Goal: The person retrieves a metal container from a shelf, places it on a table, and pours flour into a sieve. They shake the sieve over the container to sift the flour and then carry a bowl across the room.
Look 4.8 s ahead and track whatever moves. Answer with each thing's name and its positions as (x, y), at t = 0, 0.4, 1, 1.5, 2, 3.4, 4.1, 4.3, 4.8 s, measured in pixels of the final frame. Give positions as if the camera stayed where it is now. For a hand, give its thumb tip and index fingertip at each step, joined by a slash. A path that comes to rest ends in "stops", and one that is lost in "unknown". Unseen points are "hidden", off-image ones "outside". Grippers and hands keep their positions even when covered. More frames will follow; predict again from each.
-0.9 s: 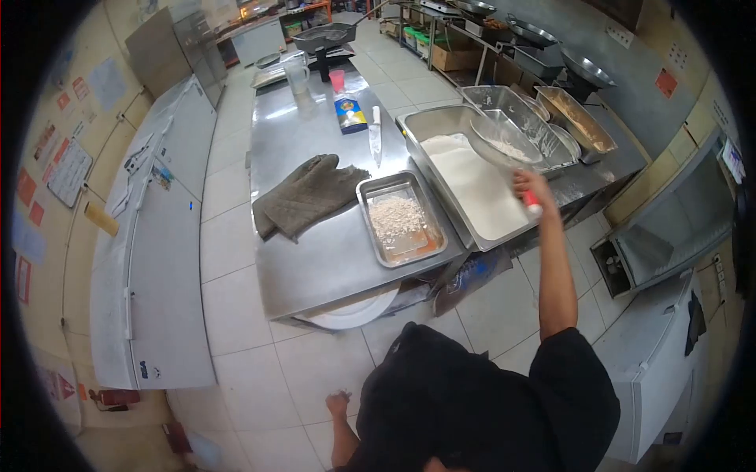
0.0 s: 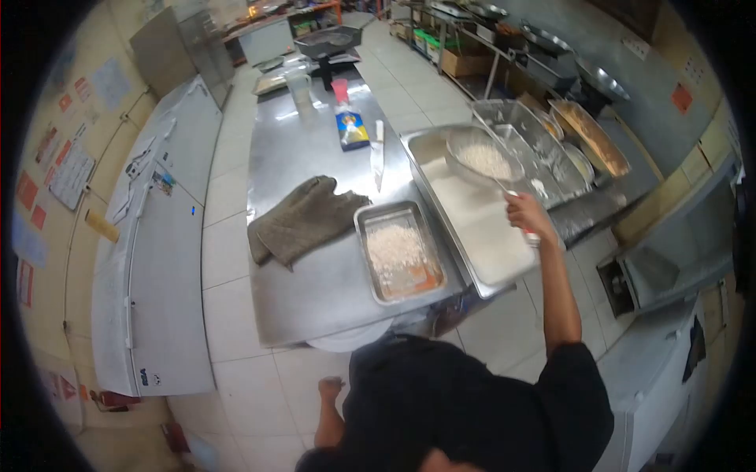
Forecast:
metal mesh sieve with red and white handle: (484, 158) (484, 150) (494, 144) (490, 159) (492, 158) (404, 219) (375, 233) (364, 241) (494, 225)
left hand: (337, 373)/(339, 377) (340, 381)/(342, 384) (336, 377)/(336, 380) (340, 384)/(342, 388) (341, 384)/(341, 387) (338, 406)/(340, 409) (300, 442)/(303, 443) (295, 460)/(297, 461) (257, 417)/(258, 416)
right hand: (506, 196)/(515, 204) (502, 190)/(508, 200) (497, 201)/(500, 208) (510, 201)/(510, 206) (510, 210)/(508, 213) (452, 272)/(450, 257) (411, 303)/(408, 287) (408, 309)/(408, 292) (489, 253)/(487, 262)

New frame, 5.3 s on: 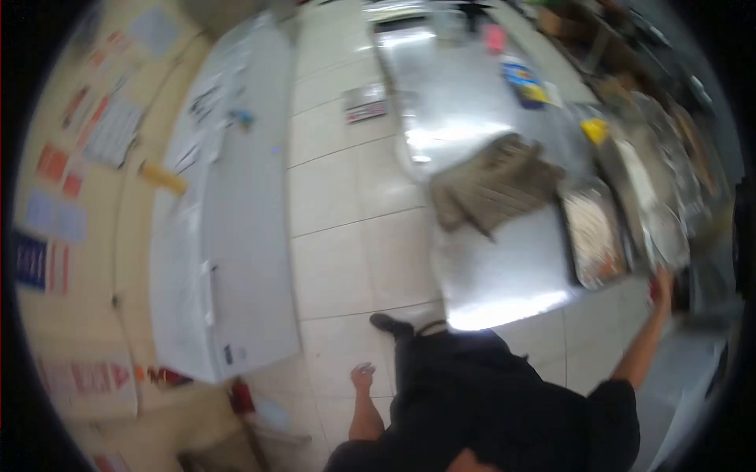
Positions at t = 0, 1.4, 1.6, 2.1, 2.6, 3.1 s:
left hand: (372, 367)/(369, 362) (270, 225)/(268, 226) (258, 176)/(257, 176) (260, 180)/(258, 180) (257, 97)/(257, 98) (272, 71)/(271, 73)
right hand: (661, 261)/(659, 266) (375, 185)/(378, 188) (330, 114)/(333, 116) (320, 101)/(323, 104) (321, 78)/(322, 82) outside/(353, 1)

